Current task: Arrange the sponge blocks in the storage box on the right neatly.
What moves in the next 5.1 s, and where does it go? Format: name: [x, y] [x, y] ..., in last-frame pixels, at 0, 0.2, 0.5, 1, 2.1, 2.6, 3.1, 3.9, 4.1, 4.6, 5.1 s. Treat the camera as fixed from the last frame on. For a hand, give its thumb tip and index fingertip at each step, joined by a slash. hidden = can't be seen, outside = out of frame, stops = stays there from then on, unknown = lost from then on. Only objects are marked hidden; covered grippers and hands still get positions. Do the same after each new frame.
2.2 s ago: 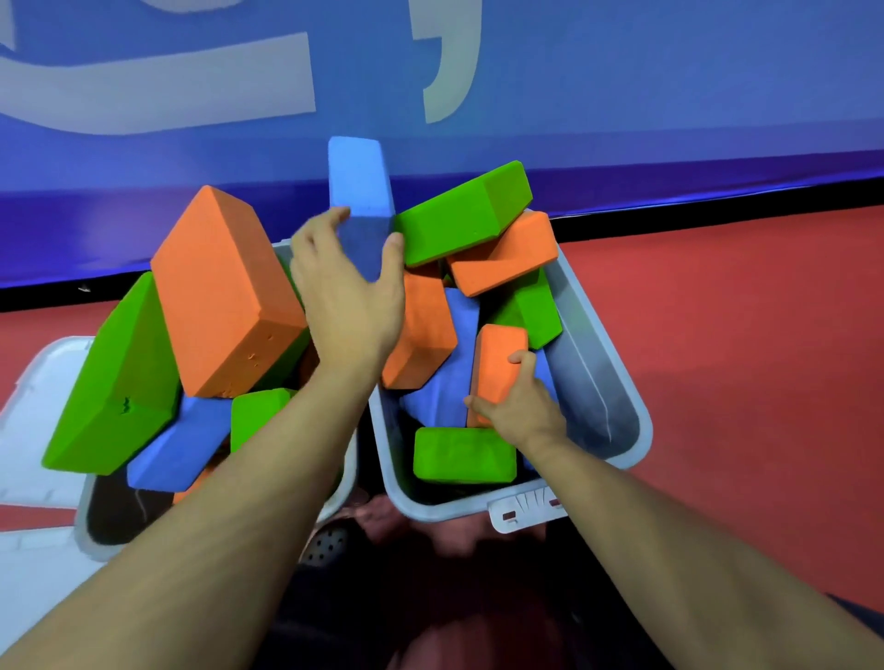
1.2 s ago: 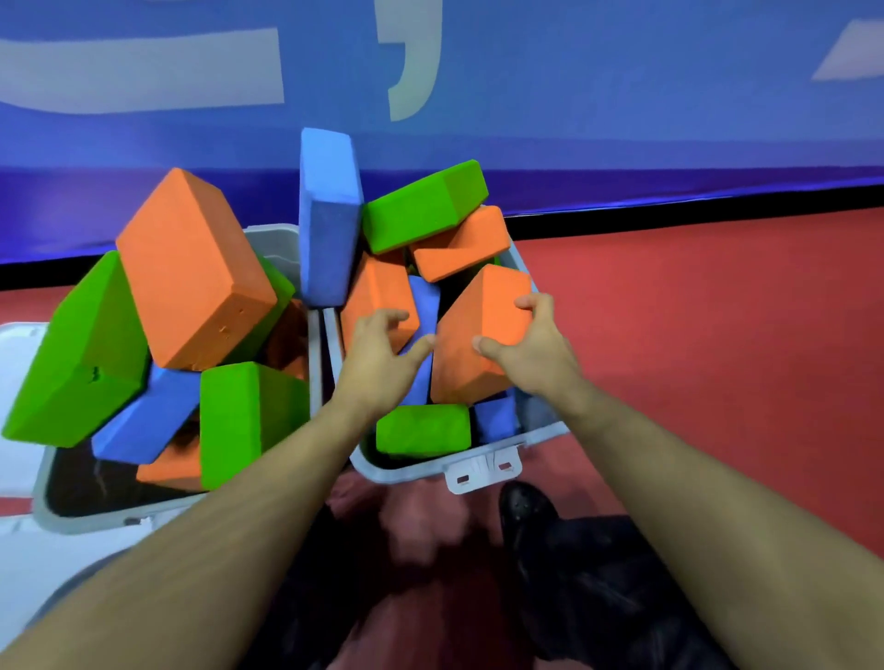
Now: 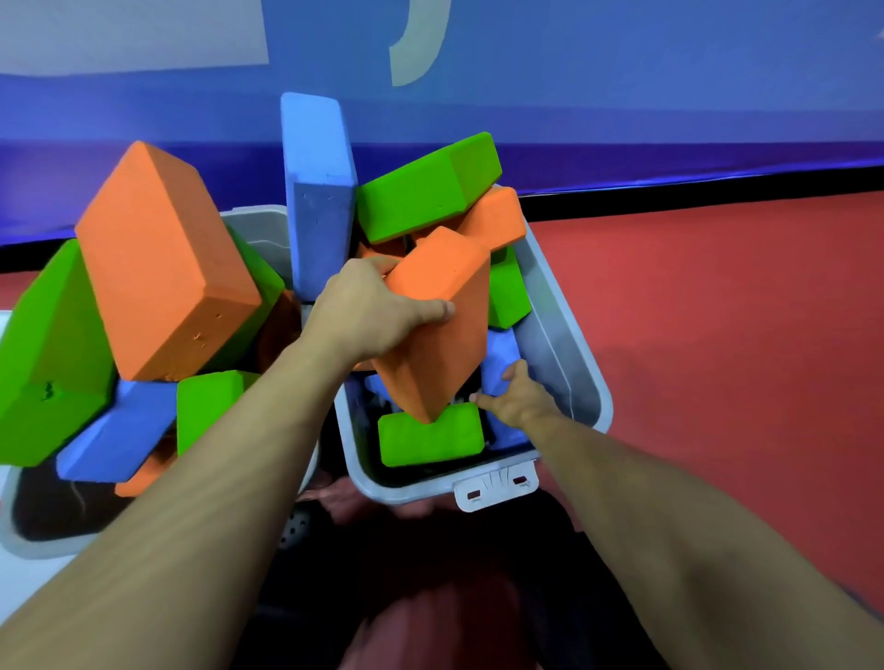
orange foam block with a nicked corner: [435, 322] [434, 321] [436, 319] [447, 307] [519, 315] [540, 241] [540, 252] [550, 260] stops
blue foam block: [378, 388] [378, 388] [378, 388] [378, 388] [378, 388] [378, 388] [378, 388] [422, 346] [421, 345] [423, 364] [434, 352]
left hand: [457, 302]/[411, 265] [451, 309]/[409, 262] [453, 323]/[417, 264] [449, 331]/[416, 254] [478, 350]/[468, 289] [437, 378]/[418, 324] [448, 435]/[429, 377] [400, 373]/[389, 382] [396, 374]/[390, 380] [398, 355]/[395, 366] [430, 372]/[404, 333]
right hand: [469, 399]/[505, 383] [479, 400]/[511, 378] [507, 343]/[531, 352] [511, 359]/[553, 365] [523, 270]/[552, 252] [526, 317]/[555, 240] [509, 326]/[552, 276] [412, 369]/[479, 349] [407, 365]/[464, 341] [430, 329]/[437, 359] [456, 334]/[451, 357]

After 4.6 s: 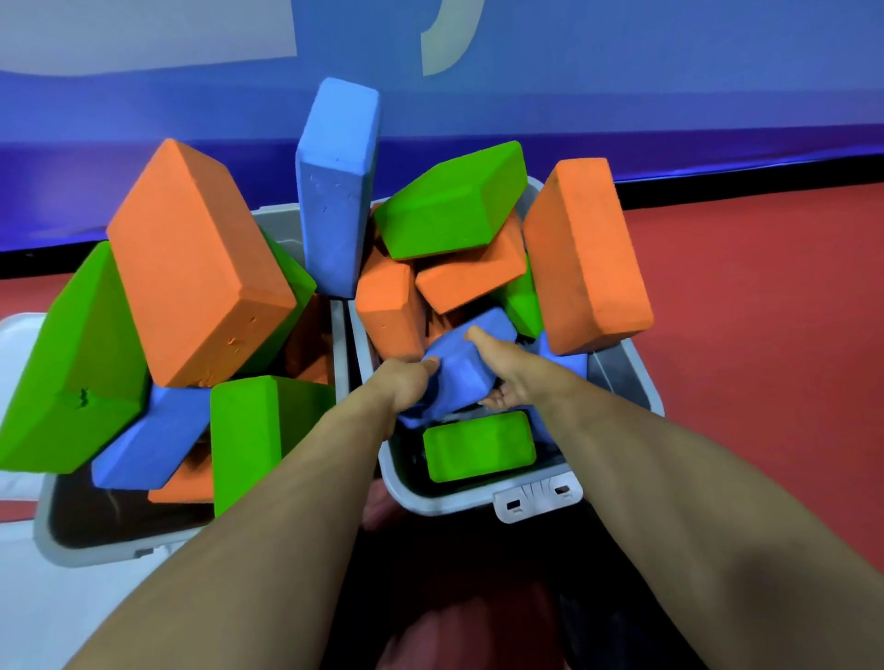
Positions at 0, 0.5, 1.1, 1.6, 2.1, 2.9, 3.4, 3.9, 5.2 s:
blue foam block: [461, 367] [473, 355] [469, 349] [470, 345] [496, 379] [458, 344] stops
blue foam block: [564, 365] [564, 365] [564, 365] [564, 365] [565, 389] [561, 388] [546, 405] [539, 408] [514, 404]
green foam block: [479, 445] [479, 445] [465, 432] [465, 413] [473, 451] [487, 444] [478, 408] [473, 409] [442, 408]
left hand: [434, 358]/[429, 369] [468, 376]/[438, 334] [460, 359]/[435, 322] [463, 358]/[437, 320] [479, 418]/[466, 393] [499, 457]/[485, 393] [460, 429]/[476, 392] [459, 434]/[475, 378] [421, 424]/[475, 367]
right hand: [465, 330]/[472, 361] [493, 335]/[487, 359] [487, 456]/[464, 391] [490, 399]/[507, 364] [529, 387]/[610, 369] [532, 387]/[579, 379] [552, 421]/[511, 375] [563, 434]/[519, 391] [512, 427]/[524, 372]

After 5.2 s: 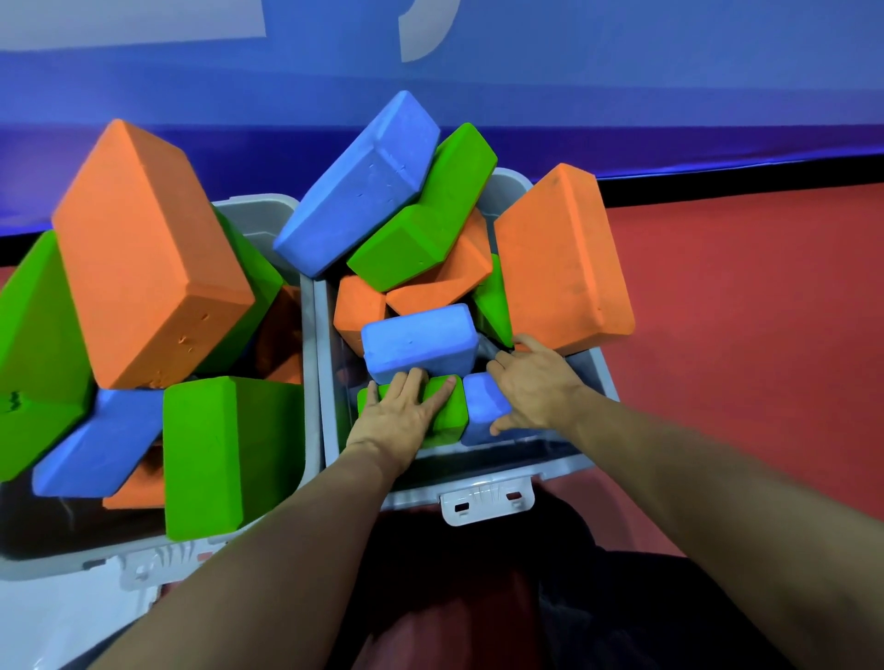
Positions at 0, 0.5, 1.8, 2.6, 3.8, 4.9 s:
blue foam block: [420, 343] [423, 345] [430, 339] [466, 310] [414, 362] [421, 360]
blue foam block: [492, 406] [508, 414] stops
left hand: [395, 426]/[452, 368] [405, 340]/[365, 337] [412, 329]/[384, 355] [422, 246]/[412, 254] [388, 359]/[365, 365] [394, 371]/[377, 356]
right hand: [490, 430]/[504, 373] [460, 335]/[494, 315] [434, 349]/[465, 314] [481, 282]/[533, 261] [424, 384]/[445, 339] [429, 380]/[451, 339]

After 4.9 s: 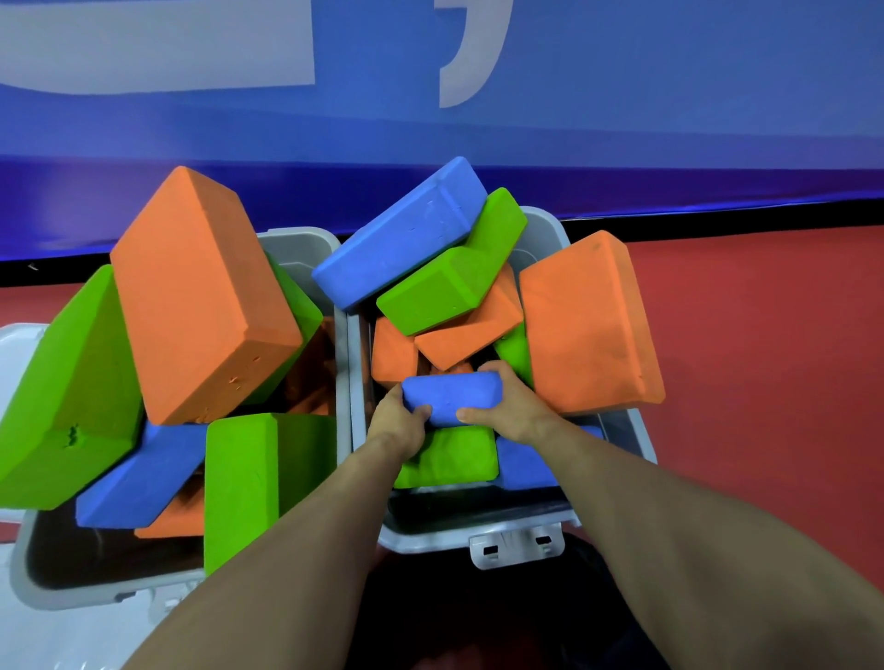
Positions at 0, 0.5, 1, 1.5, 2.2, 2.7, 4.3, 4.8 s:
light blue foam block: [401, 232] [401, 232] [401, 232] [401, 232] [401, 232] [401, 232] [417, 228] [480, 177]
orange foam block with a nicked corner: [591, 325] [591, 325] [591, 325] [591, 325] [599, 309] [708, 241] hidden hidden
left hand: [425, 407]/[406, 389] [442, 427]/[399, 402] [446, 434]/[424, 383] [445, 425]/[415, 380] [461, 414]/[409, 373] [552, 330]/[482, 320] unknown
right hand: [459, 417]/[480, 375] [453, 415]/[492, 371] [467, 407]/[498, 364] [472, 389]/[493, 352] [570, 346]/[637, 305] [664, 282]/[675, 302] [422, 180]/[488, 209] [536, 136]/[574, 178]

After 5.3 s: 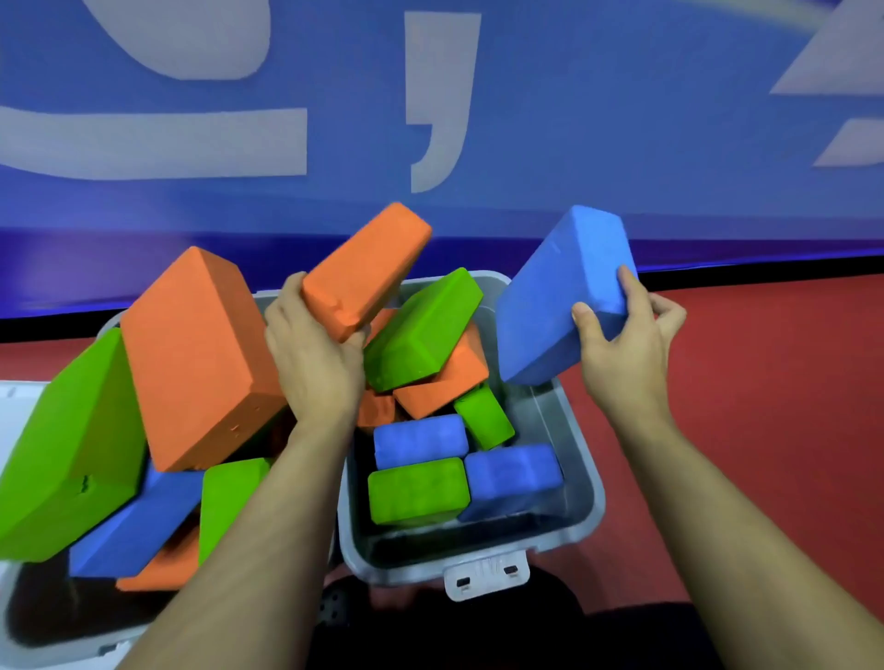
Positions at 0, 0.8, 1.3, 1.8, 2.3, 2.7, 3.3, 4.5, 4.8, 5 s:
light blue foam block: [564, 293] [545, 343] [542, 367] [547, 352] [540, 344] [565, 331] [607, 289] [615, 307] [609, 347] [607, 329]
orange foam block with a nicked corner: [366, 269] [413, 300] [408, 304] stops
green foam block: [485, 416] [485, 416] [485, 416] [485, 416] [485, 416] [489, 396] [505, 398] [507, 388] [507, 390] [514, 399]
orange foam block: [376, 409] [376, 409] [376, 409] [377, 404] [379, 403] [393, 400] stops
left hand: [361, 329]/[301, 280] [412, 334]/[354, 289] [384, 333]/[322, 309] [380, 417]/[364, 410] [422, 427]/[380, 409] [517, 423]/[490, 406] [513, 382]/[462, 410] [518, 350]/[478, 380] [517, 353]/[477, 381] [538, 369]/[484, 390]
right hand: [583, 310]/[625, 273] [566, 353]/[591, 298] [541, 350]/[573, 324] [551, 346]/[586, 312] [546, 339]/[579, 301] [574, 329]/[612, 296] [618, 292]/[663, 261] [635, 299]/[670, 263] [628, 336]/[664, 302] [625, 323]/[657, 294]

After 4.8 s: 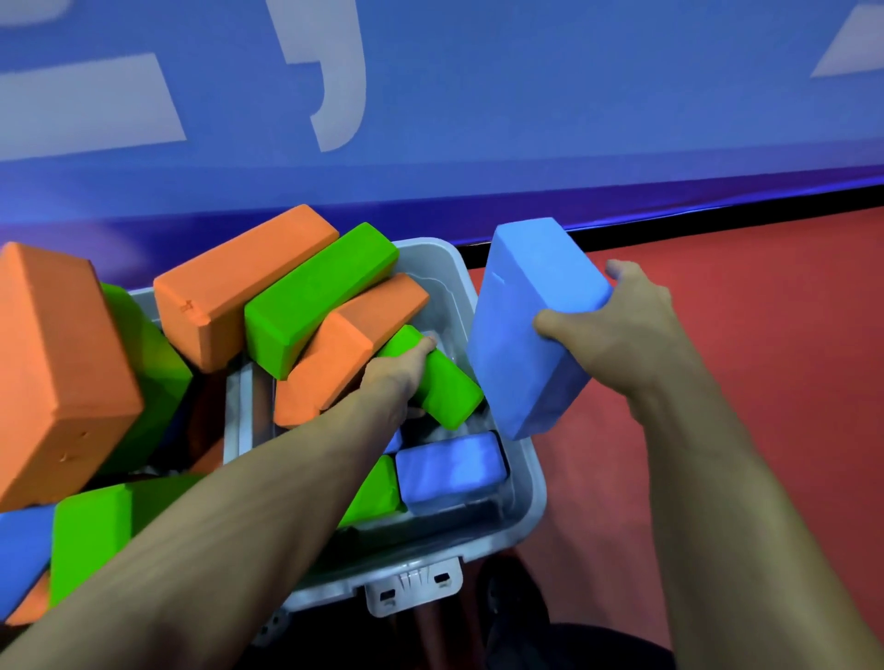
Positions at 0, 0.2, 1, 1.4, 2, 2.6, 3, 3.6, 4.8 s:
light blue foam block: [535, 323] [530, 301] [534, 312] [537, 301] [490, 340] [502, 363] [485, 377] [444, 385] [435, 384]
green foam block: [435, 377] [439, 389] [376, 382] [350, 433] [340, 524] [353, 528] stops
orange foam block: [352, 341] [352, 341] [352, 341] [352, 341] [352, 341] [378, 382] [372, 367] [353, 361] [339, 363]
left hand: [441, 334]/[406, 368] [460, 353]/[411, 378] [385, 343]/[335, 333] [327, 358]/[315, 387] [292, 420]/[297, 409] [338, 356]/[390, 408] [324, 352]/[386, 398] [321, 342]/[394, 376] [368, 333]/[416, 357]
right hand: [537, 312]/[593, 263] [533, 297]/[581, 255] [544, 297]/[606, 291] [537, 301]/[603, 270] [501, 365]/[525, 282] [543, 399]/[525, 310] [530, 412]/[495, 315] [500, 421]/[453, 327] [429, 370]/[449, 323]

